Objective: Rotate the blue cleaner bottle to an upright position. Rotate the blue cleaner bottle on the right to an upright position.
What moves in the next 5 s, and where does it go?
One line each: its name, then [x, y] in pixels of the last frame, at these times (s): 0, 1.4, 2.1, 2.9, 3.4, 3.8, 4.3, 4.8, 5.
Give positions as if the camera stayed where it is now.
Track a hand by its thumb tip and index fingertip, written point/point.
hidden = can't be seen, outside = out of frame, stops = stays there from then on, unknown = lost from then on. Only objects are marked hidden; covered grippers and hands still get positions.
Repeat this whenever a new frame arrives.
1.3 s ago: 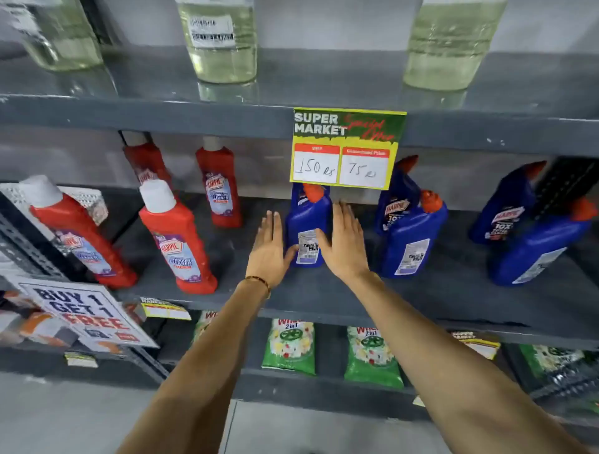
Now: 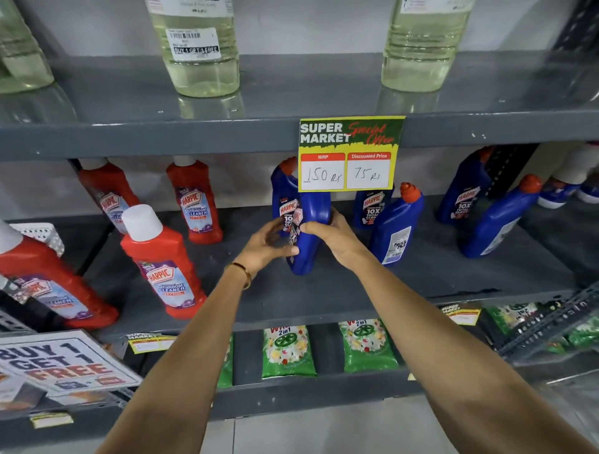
blue Harpic cleaner bottle: [308, 229] [295, 242] stops
blue Harpic cleaner bottle: [396, 227] [396, 227] [398, 227] [416, 209] [415, 218] [401, 224] [396, 231] stops
left hand: [298, 253]/[286, 222] [293, 265]/[273, 267] [397, 252]/[378, 242] [415, 238]/[398, 222] [420, 247]/[407, 222] [399, 243]/[377, 229] [394, 251]/[370, 241] [438, 263]/[415, 269] [465, 253]/[432, 249]
right hand: [298, 229]/[303, 211] [323, 251]/[343, 223] [404, 238]/[418, 225] [401, 220]/[397, 203] [412, 224]/[402, 216] [408, 229]/[405, 213] [410, 237]/[404, 217] [474, 237]/[474, 235] [509, 233]/[507, 234]

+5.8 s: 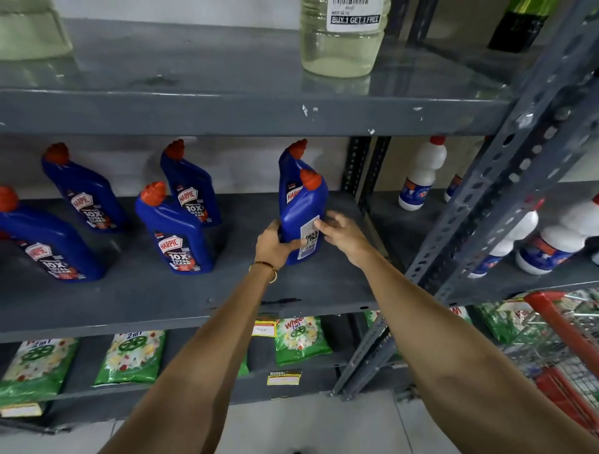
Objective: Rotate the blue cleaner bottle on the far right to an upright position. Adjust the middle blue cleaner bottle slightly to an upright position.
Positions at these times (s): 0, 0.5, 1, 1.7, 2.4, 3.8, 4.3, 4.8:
blue Harpic cleaner bottle: [303, 219] [315, 205] [312, 217] [306, 222] [306, 221] [314, 254] stops
left hand: [307, 242]/[289, 228] [307, 240]/[296, 216] [310, 238]/[289, 222] [318, 242]/[290, 224] [305, 245]/[294, 240] [311, 279]/[296, 271] [290, 281]/[273, 272] [197, 283]/[190, 277]
right hand: [314, 222]/[317, 216] [302, 211]/[305, 205] [309, 220]/[303, 211] [323, 224]/[319, 205] [317, 230]/[318, 233] [324, 267]/[321, 269] [325, 274]/[331, 275] [291, 290]/[302, 291]

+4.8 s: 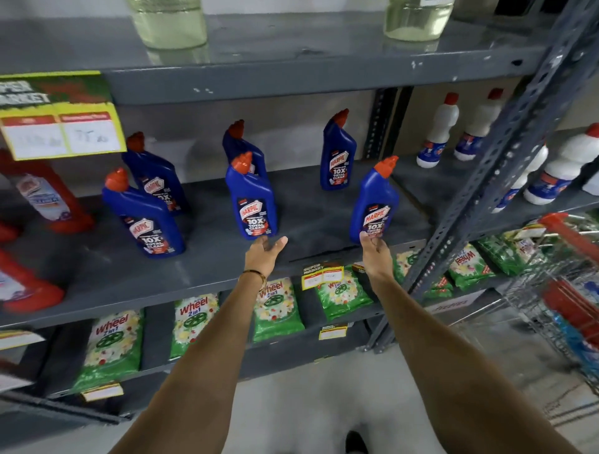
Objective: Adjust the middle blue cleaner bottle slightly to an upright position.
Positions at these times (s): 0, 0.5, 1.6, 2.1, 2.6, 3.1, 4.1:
blue Harpic cleaner bottle: [143, 219] [143, 219] [143, 219] [143, 219] [143, 219] [148, 218] [140, 245]
blue Harpic cleaner bottle: [252, 200] [252, 200] [263, 223] stops
left hand: [285, 237]/[269, 237] [244, 217]/[229, 221] [258, 235]/[250, 240] [220, 242]/[206, 246] [147, 257]/[149, 263] [135, 227]/[129, 233] [130, 258]/[134, 265]
right hand: [362, 233]/[365, 237] [277, 209]/[287, 216] [275, 231]/[280, 238] [277, 232]/[287, 245] [214, 256]/[234, 259] [158, 212]/[185, 218] [154, 240]/[170, 250]

